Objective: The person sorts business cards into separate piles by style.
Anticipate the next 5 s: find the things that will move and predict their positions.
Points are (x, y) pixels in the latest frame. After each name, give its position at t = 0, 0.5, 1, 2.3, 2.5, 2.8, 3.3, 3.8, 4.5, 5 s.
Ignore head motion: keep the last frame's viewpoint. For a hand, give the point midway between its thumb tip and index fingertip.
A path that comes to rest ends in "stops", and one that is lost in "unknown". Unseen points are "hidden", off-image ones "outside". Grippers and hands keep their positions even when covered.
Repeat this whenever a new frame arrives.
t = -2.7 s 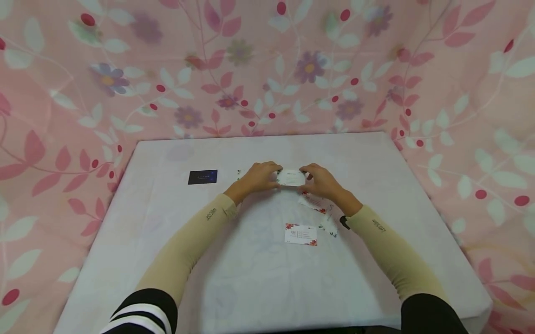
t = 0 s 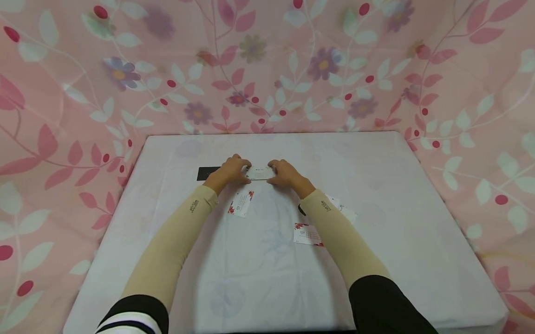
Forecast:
left hand: (249, 173) (249, 174) (249, 174) (249, 173) (248, 173) (248, 172) (248, 173) (248, 173) (250, 168) (254, 162)
right hand: (265, 173) (266, 174) (265, 173) (266, 173) (266, 173) (265, 171) (265, 173) (265, 173) (265, 172) (279, 160)

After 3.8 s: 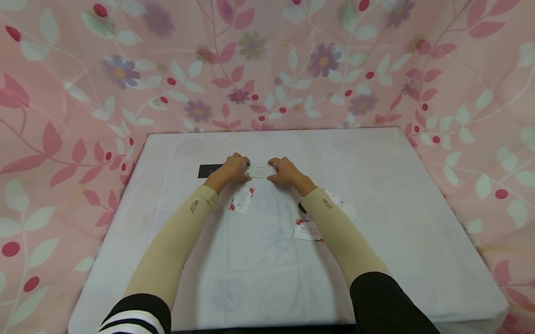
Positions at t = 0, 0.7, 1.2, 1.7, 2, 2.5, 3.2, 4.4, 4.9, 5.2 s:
white business card with green leaf pattern: (349, 212) (349, 212) (349, 212) (349, 212) (349, 212) (349, 212) (349, 212) (358, 223) (356, 221) (354, 218)
left hand: (249, 171) (251, 166) (255, 160) (266, 174) (280, 184) (305, 200) (344, 228) (333, 224) (332, 223) (333, 216)
right hand: (266, 171) (266, 169) (279, 158) (309, 159) (329, 166) (349, 180) (353, 203) (347, 221) (347, 219) (345, 213)

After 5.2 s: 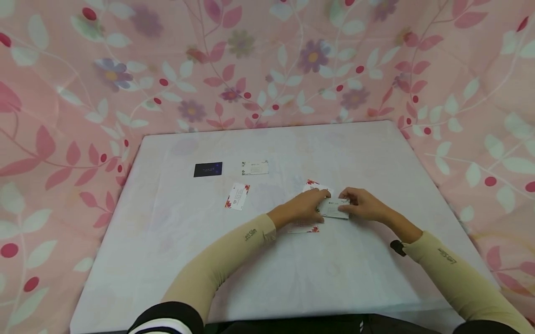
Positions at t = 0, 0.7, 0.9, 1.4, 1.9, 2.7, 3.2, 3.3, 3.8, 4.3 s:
white business card with green leaf pattern: (334, 208) (323, 200) (320, 197) (303, 195) (283, 194) (260, 172) (255, 162) (255, 162) (254, 164) (254, 166)
left hand: (327, 210) (317, 203) (313, 200) (294, 198) (272, 198) (249, 174) (245, 164) stops
right hand: (338, 207) (330, 200) (326, 200) (312, 199) (290, 198) (267, 174) (261, 162) (260, 163) stops

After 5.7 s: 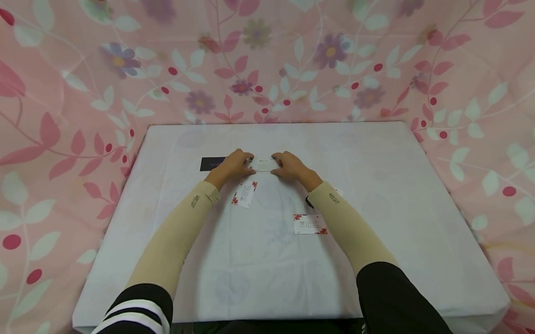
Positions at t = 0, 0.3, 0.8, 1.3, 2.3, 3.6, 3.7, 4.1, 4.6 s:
left hand: (253, 164) (253, 164) (253, 161) (247, 155) (227, 184) (242, 200) stops
right hand: (269, 164) (269, 164) (270, 161) (276, 155) (296, 171) (257, 189) (256, 190) (257, 194) (259, 194)

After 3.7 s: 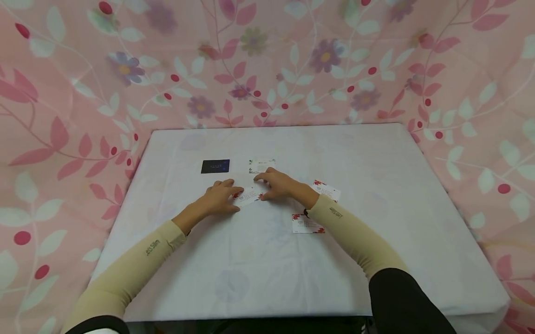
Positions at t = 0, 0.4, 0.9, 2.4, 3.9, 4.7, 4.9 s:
white business card with red flowers: (248, 194) (249, 194) (249, 194) (258, 194) (297, 169) (301, 166) (302, 165)
left hand: (240, 200) (238, 200) (238, 198) (247, 195) (287, 170) (293, 167) (293, 167)
right hand: (255, 190) (255, 194) (257, 194) (264, 196) (303, 171) (308, 167) (307, 167)

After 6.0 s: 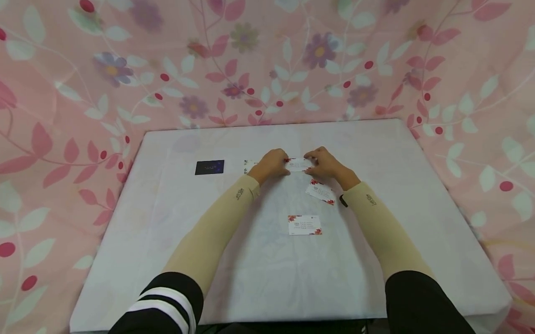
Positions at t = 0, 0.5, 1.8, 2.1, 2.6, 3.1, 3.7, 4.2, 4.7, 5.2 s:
left hand: (287, 167) (288, 166) (245, 154) (216, 164) (191, 164) (193, 169) (239, 185) (295, 193) (312, 193) (312, 193)
right hand: (303, 165) (304, 164) (323, 161) (332, 163) (340, 168) (344, 172) (342, 184) (331, 194) (327, 197) (327, 198)

